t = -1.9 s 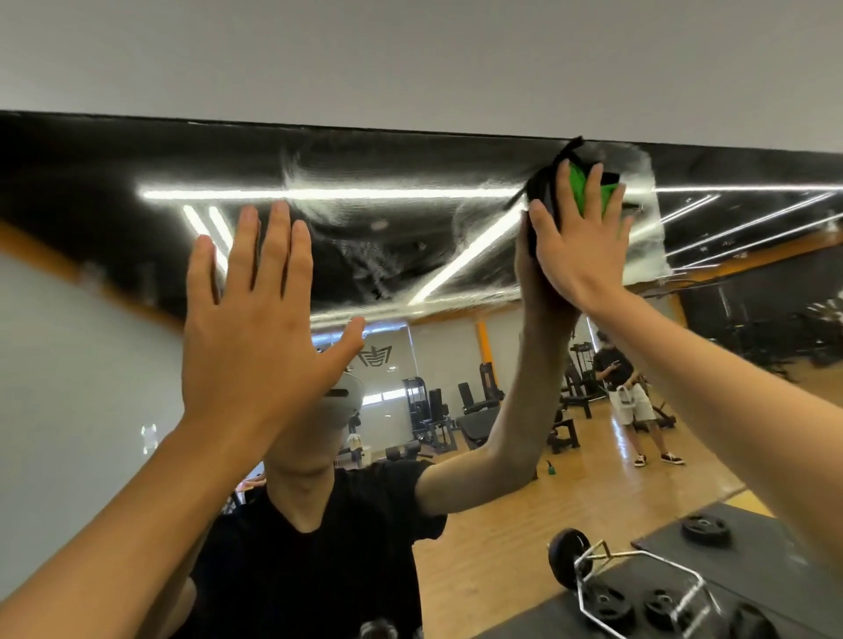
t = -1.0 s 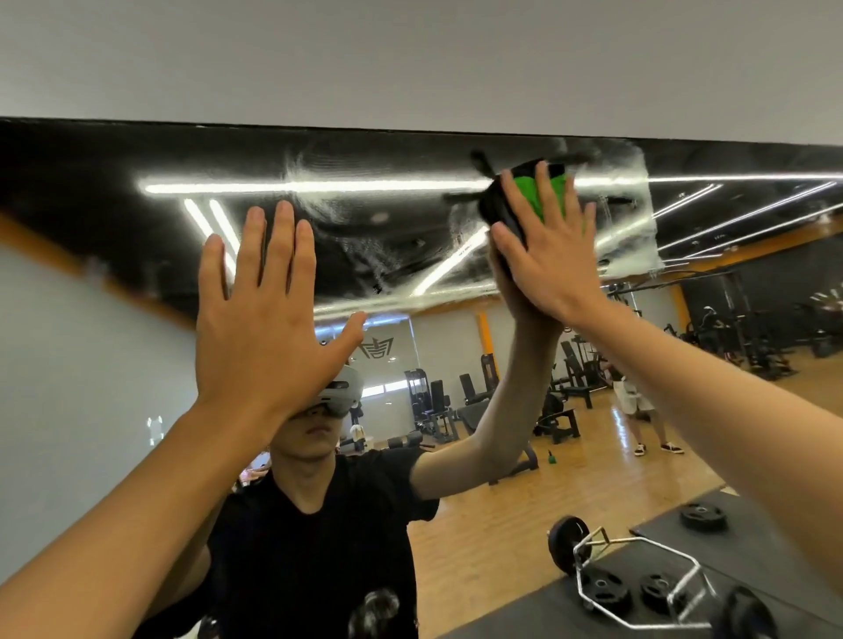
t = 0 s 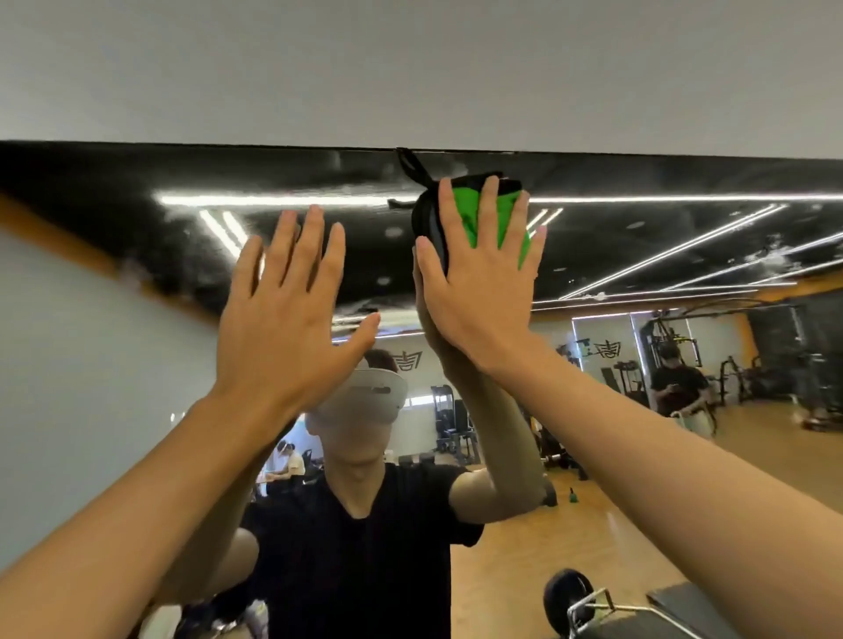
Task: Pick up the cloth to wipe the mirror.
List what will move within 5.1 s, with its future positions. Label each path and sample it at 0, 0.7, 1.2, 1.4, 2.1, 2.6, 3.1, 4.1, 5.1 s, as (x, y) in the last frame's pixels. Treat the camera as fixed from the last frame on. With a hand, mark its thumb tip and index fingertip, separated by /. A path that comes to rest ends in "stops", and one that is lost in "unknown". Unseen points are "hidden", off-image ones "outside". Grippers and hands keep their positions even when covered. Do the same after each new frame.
green and black cloth: (472, 227) (597, 174) (582, 233) (586, 235) (454, 292) (456, 279) (466, 292) (652, 181) (458, 282)
left hand: (377, 306)/(331, 221) (382, 314)/(336, 226) (383, 323)/(336, 228) (384, 319)/(336, 226) (369, 309)/(334, 225) (370, 309)/(334, 225) (369, 311)/(334, 227) (378, 315)/(334, 228) (378, 313)/(335, 227)
right hand: (427, 240)/(452, 182) (565, 176)/(587, 134) (553, 251)/(564, 199) (547, 241)/(571, 193) (427, 331)/(419, 272) (423, 310)/(426, 250) (434, 326)/(433, 265) (613, 169)/(642, 139) (427, 323)/(424, 264)

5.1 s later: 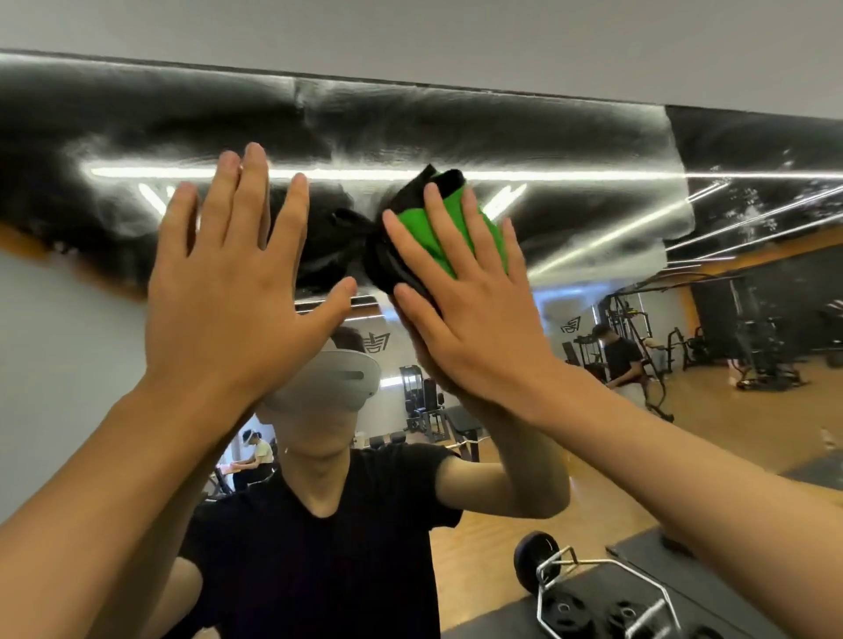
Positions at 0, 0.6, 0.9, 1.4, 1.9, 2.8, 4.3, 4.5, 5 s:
green and black cloth: (437, 235) (426, 182) (571, 164) (425, 151) (578, 137) (463, 191) (674, 245) (675, 245) (740, 230)
left hand: (347, 271)/(290, 169) (345, 269)/(289, 169) (341, 270)/(288, 171) (344, 271)/(290, 170) (346, 271)/(289, 168) (343, 272)/(289, 171) (613, 271)/(580, 170) (637, 280)/(590, 208) (615, 291)/(583, 216)
right hand: (404, 283)/(398, 216) (375, 216)/(389, 145) (541, 188)/(553, 134) (382, 186)/(387, 114) (533, 137)/(566, 92) (427, 214)/(439, 148) (627, 253)/(662, 202) (638, 260)/(657, 207) (710, 251)/(718, 203)

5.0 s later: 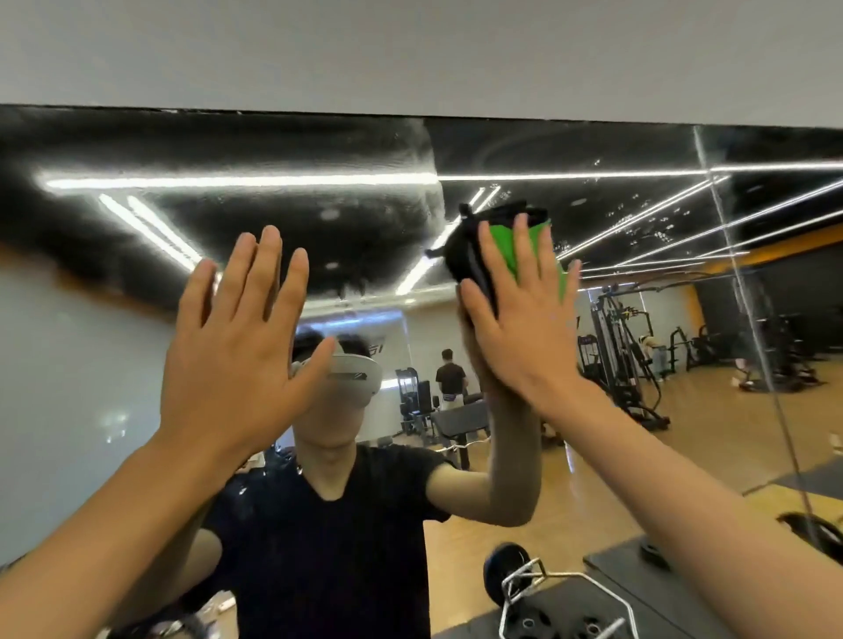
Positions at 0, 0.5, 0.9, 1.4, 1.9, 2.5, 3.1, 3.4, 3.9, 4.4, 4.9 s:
green and black cloth: (504, 256) (406, 237) (545, 183) (551, 139) (468, 151) (500, 223) (537, 222) (531, 265) (540, 277) (570, 221) (526, 221)
right hand: (469, 281)/(486, 225) (374, 272)/(377, 210) (507, 180)/(537, 139) (526, 152)/(542, 108) (454, 180)/(458, 126) (489, 245)/(496, 191) (518, 235)/(535, 187) (514, 281)/(526, 229) (527, 288)/(538, 241) (550, 222)/(573, 184) (510, 236)/(523, 188)

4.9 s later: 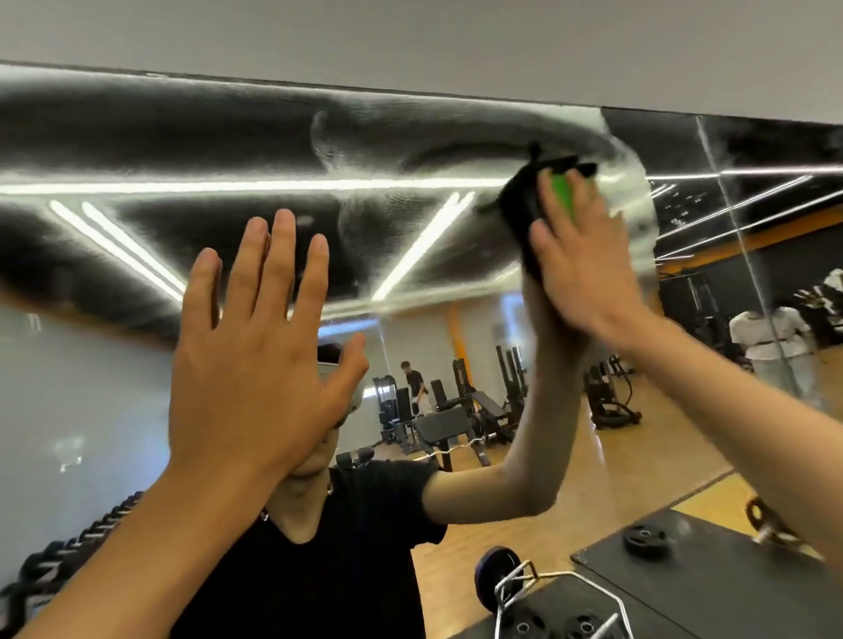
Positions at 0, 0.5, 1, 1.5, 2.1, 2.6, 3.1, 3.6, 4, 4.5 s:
green and black cloth: (552, 206) (476, 213) (412, 169) (525, 181) (621, 171) (604, 165) (687, 129) (647, 130) (607, 218) (643, 252)
left hand: (353, 330)/(306, 235) (353, 328)/(304, 236) (354, 329)/(304, 236) (353, 329)/(304, 236) (427, 303)/(358, 205) (571, 282)/(521, 199) (577, 284)/(525, 203) (570, 285)/(523, 204) stops
right hand: (538, 220)/(546, 171) (467, 241)/(460, 182) (400, 210)/(385, 147) (506, 202)/(513, 145) (598, 187)/(608, 138) (577, 184)/(583, 132) (670, 131)/(679, 98) (636, 148)/(637, 105) (588, 256)/(579, 201) (619, 287)/(624, 228)

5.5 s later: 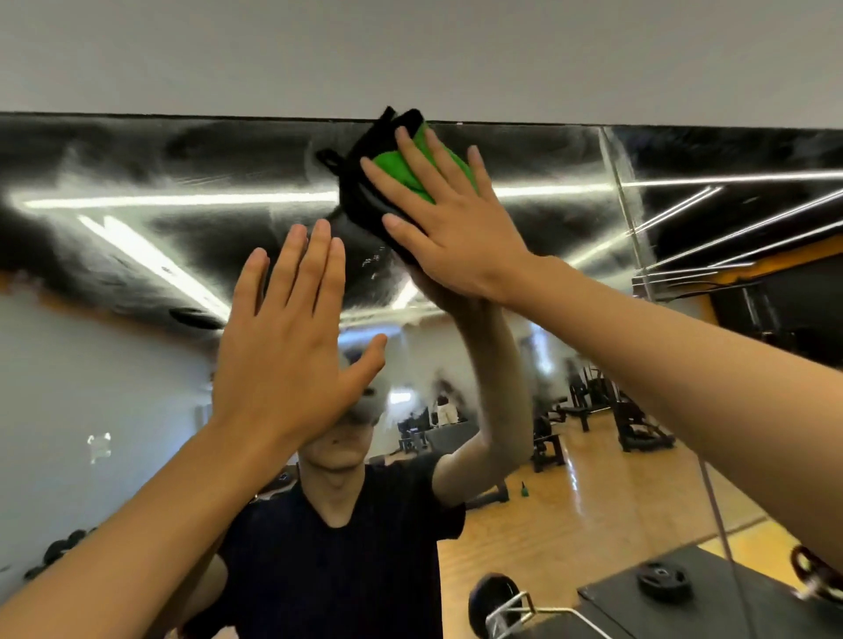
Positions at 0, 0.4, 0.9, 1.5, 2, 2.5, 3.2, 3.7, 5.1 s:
green and black cloth: (406, 178) (446, 174) (543, 196) (428, 225) (336, 169) (415, 186) (393, 365) (484, 360) (501, 448)
left hand: (379, 327)/(329, 237) (378, 327)/(328, 236) (332, 342)/(284, 235) (237, 374)/(171, 270) (231, 380)/(176, 275) (235, 378)/(178, 275) (233, 376)/(177, 274) (233, 378)/(176, 274) (313, 508)/(244, 384)
right hand: (394, 214)/(375, 159) (418, 201)/(427, 144) (518, 216)/(529, 167) (408, 251)/(413, 192) (310, 197)/(311, 135) (380, 214)/(397, 152) (363, 418)/(362, 345) (450, 392)/(469, 325) (472, 504)/(478, 426)

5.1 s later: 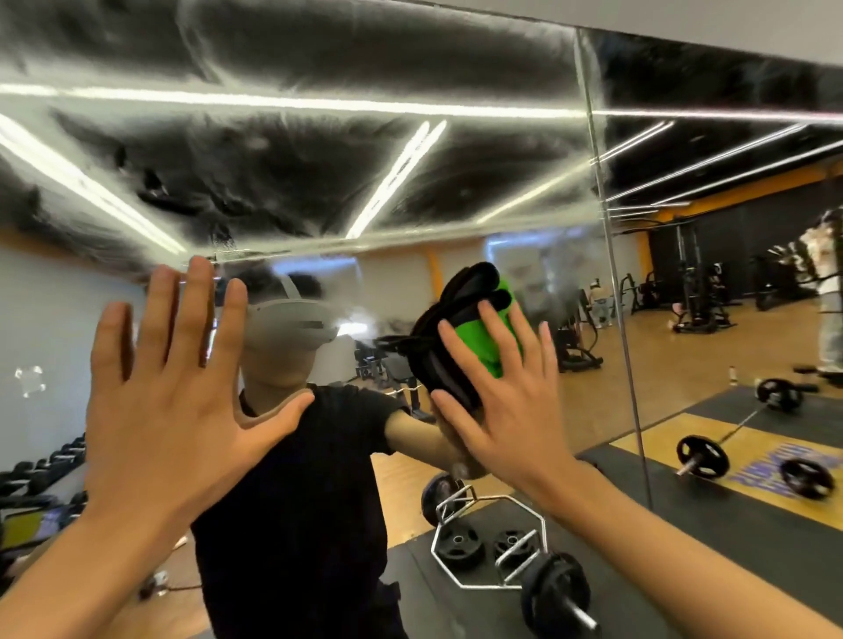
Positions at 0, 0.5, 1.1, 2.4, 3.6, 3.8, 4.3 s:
green and black cloth: (468, 336) (464, 304) (468, 346) (566, 336) (534, 362) (454, 411) (425, 407)
right hand: (442, 382)/(449, 318) (444, 333)/(448, 271) (450, 374)/(454, 312) (539, 331)/(575, 295) (502, 364)/(543, 323) (433, 448)/(428, 389) (374, 435)/(388, 369)

